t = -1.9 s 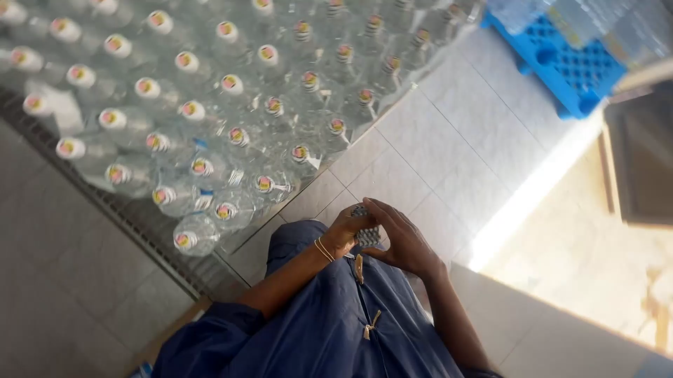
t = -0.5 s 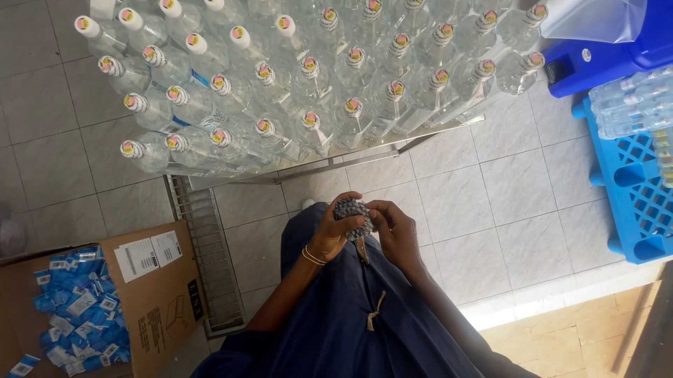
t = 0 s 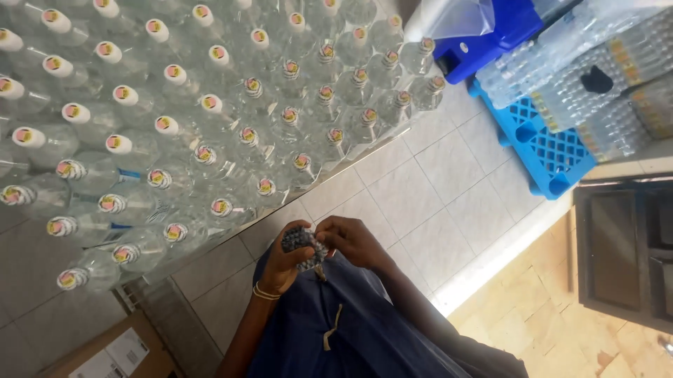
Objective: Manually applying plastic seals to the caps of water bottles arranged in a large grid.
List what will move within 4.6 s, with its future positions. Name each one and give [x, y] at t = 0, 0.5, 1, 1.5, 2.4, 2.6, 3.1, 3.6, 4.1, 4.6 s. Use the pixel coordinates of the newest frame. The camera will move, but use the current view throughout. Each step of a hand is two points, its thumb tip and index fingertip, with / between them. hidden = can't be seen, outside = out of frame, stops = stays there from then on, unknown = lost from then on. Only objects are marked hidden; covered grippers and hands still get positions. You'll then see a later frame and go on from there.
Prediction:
bundle of black-and-white plastic seals: [304, 249] [333, 221] [433, 162] [411, 177] [395, 118] [395, 115] [399, 94] [392, 97] [352, 98] [345, 99]
plastic cap seal: hidden hidden [456, 131] [433, 3] [406, 15] [409, 19] [406, 22] [413, 21] [414, 5] [414, 5]
left hand: [315, 251]/[308, 227] [345, 222]/[334, 202] [448, 156]/[429, 146] [420, 171]/[401, 164] [415, 115]/[398, 102] [416, 114]/[397, 98] [418, 91]/[396, 78] [412, 89]/[385, 79] [371, 92]/[348, 81] [365, 90]/[341, 78]
right hand: [317, 235]/[316, 233] [352, 207]/[349, 206] [462, 124]/[457, 123] outside/[431, 4] [400, 30]/[399, 8] [403, 24]/[403, 16] [406, 39]/[398, 23] [414, 33]/[402, 20] [418, 27]/outside [365, 81]/[360, 80]

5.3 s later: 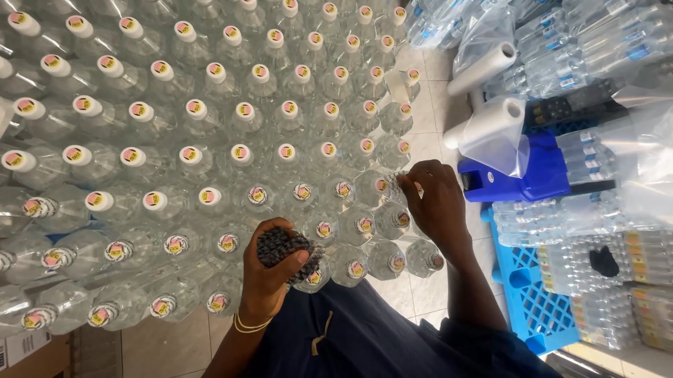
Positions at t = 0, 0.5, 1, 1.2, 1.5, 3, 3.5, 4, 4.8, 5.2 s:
plastic cap seal: hidden hidden hidden hidden hidden [397, 148] [367, 145] stops
plastic cap seal: hidden hidden hidden hidden hidden hidden hidden hidden [335, 221] [423, 138]
right hand: [401, 178]/[406, 184] [395, 175]/[403, 187] [372, 194]/[387, 180] [370, 201]/[388, 178] [376, 194]/[383, 179] [401, 144]/[405, 159] [362, 141]/[374, 145] [354, 155]/[379, 132] [348, 215]/[333, 211] [430, 131]/[429, 144]

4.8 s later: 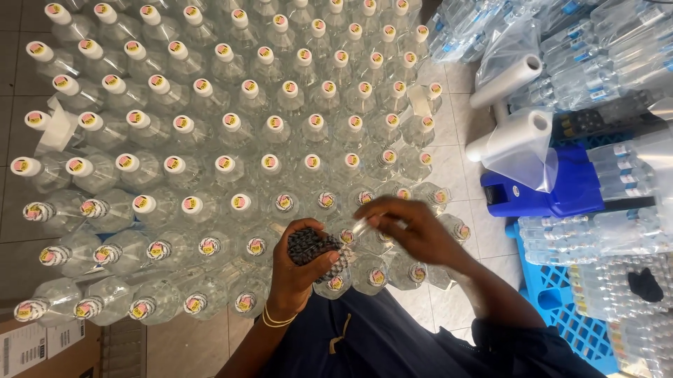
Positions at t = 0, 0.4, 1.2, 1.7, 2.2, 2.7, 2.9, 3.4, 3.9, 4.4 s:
bundle of black-and-white plastic seals: [316, 252] [308, 252] [307, 251] [317, 250] [305, 257] [272, 266] [257, 270] [231, 278] [226, 279] [259, 265]
plastic cap seal: [360, 226] [446, 149] [426, 158] stops
plastic cap seal: hidden hidden hidden hidden [335, 235] [361, 151] [353, 158] [356, 157] [349, 157] [350, 159]
left hand: [336, 255]/[321, 230] [327, 255]/[314, 231] [325, 254]/[312, 230] [338, 255]/[323, 228] [329, 263]/[312, 235] [292, 270]/[279, 244] [278, 275]/[265, 247] [251, 284]/[242, 254] [244, 281]/[235, 253] [279, 270]/[266, 238]
right hand: [371, 221]/[357, 217] [453, 142]/[451, 154] [412, 164]/[428, 158] [365, 231]/[361, 217] [348, 235]/[336, 227] [366, 144]/[374, 148] [356, 149]/[366, 158] [357, 146]/[373, 171] [336, 165]/[360, 134] [272, 267]/[266, 263]

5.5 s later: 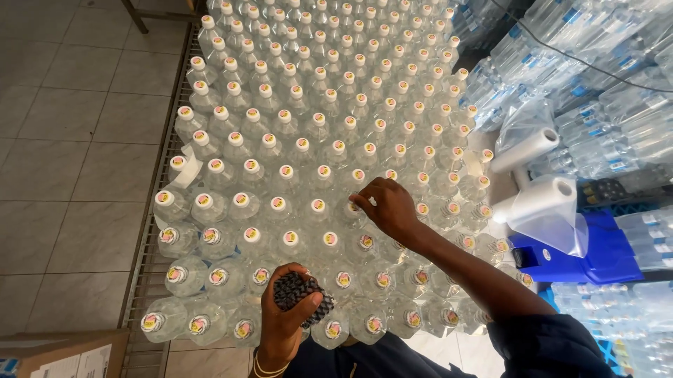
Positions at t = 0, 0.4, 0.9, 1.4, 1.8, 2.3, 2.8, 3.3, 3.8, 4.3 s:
bundle of black-and-white plastic seals: [302, 296] [287, 295] [300, 290] [308, 288] stops
plastic cap seal: hidden hidden hidden [321, 275] [332, 281] [391, 209] stops
left hand: [318, 293]/[304, 274] [303, 296]/[293, 272] [316, 291]/[304, 267] [326, 291]/[312, 267] [331, 292]/[318, 268] [324, 294]/[312, 271] [321, 292]/[309, 269] [323, 292]/[311, 268] stops
right hand: [351, 196]/[359, 205] [351, 200]/[360, 209] [332, 239]/[334, 227] [330, 279]/[323, 275] [336, 293]/[336, 282] [404, 206]/[402, 206] [393, 200]/[401, 210] [379, 220]/[395, 210] [385, 220]/[393, 211] [377, 220]/[389, 199]

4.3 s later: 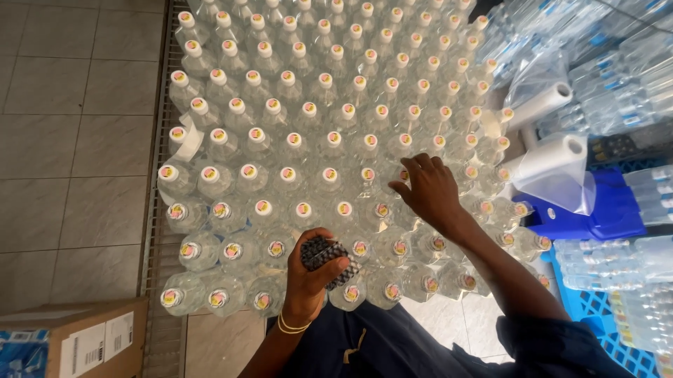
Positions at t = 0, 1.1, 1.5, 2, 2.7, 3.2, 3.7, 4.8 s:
bundle of black-and-white plastic seals: [328, 260] [303, 269] [303, 268] [311, 262] [277, 270] [274, 271] [285, 265] [280, 268]
plastic cap seal: hidden [356, 201] [345, 208] stops
plastic cap seal: hidden hidden hidden [327, 253] [315, 195] [308, 208] stops
plastic cap seal: hidden hidden hidden hidden hidden hidden [292, 256] [342, 156]
left hand: [346, 262]/[330, 239] [322, 269]/[306, 247] [323, 268]/[306, 246] [329, 266]/[311, 240] [291, 263]/[275, 248] [289, 265]/[273, 250] [300, 266]/[282, 243] [296, 262]/[279, 246]
right hand: [392, 185]/[404, 162] [358, 192]/[377, 209] [337, 216]/[348, 205] [331, 256]/[329, 256] [316, 188]/[328, 194] [297, 217]/[313, 205] [295, 259]/[297, 254] [343, 152]/[349, 159]

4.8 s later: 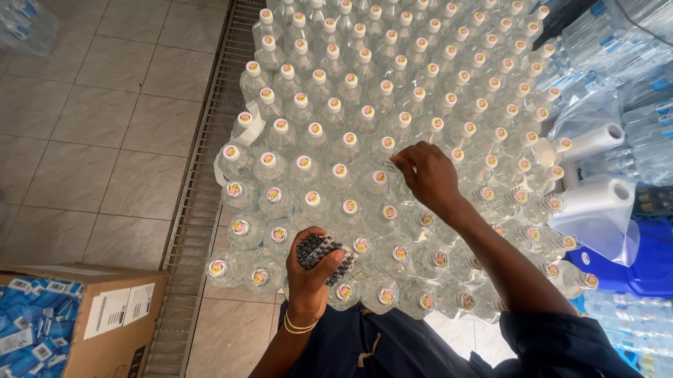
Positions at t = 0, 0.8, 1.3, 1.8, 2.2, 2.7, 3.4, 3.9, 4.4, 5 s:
bundle of black-and-white plastic seals: [323, 257] [323, 256] [329, 256] [319, 262] [311, 263] [311, 261] [308, 257] [302, 261] [303, 261] [297, 259]
plastic cap seal: [394, 161] [379, 177] stops
plastic cap seal: hidden hidden [342, 244] [354, 176] [341, 168] [340, 169] [334, 173] stops
plastic cap seal: hidden hidden hidden hidden hidden hidden [322, 233] [321, 187] [315, 198] [311, 199]
left hand: [340, 254]/[324, 236] [339, 254]/[323, 235] [346, 259]/[328, 234] [336, 259]/[318, 241] [329, 260]/[311, 241] [327, 257]/[311, 239] [323, 252]/[305, 236] [316, 255]/[300, 239] [317, 255]/[301, 239] [314, 253]/[294, 233]
right hand: [395, 157]/[399, 165] [372, 186]/[382, 171] [345, 250]/[349, 243] [361, 169]/[362, 173] [344, 154]/[360, 170] [331, 177]/[344, 165] [322, 221]/[315, 226] [321, 176]/[334, 181] [309, 198]/[325, 195] [303, 255]/[305, 248]

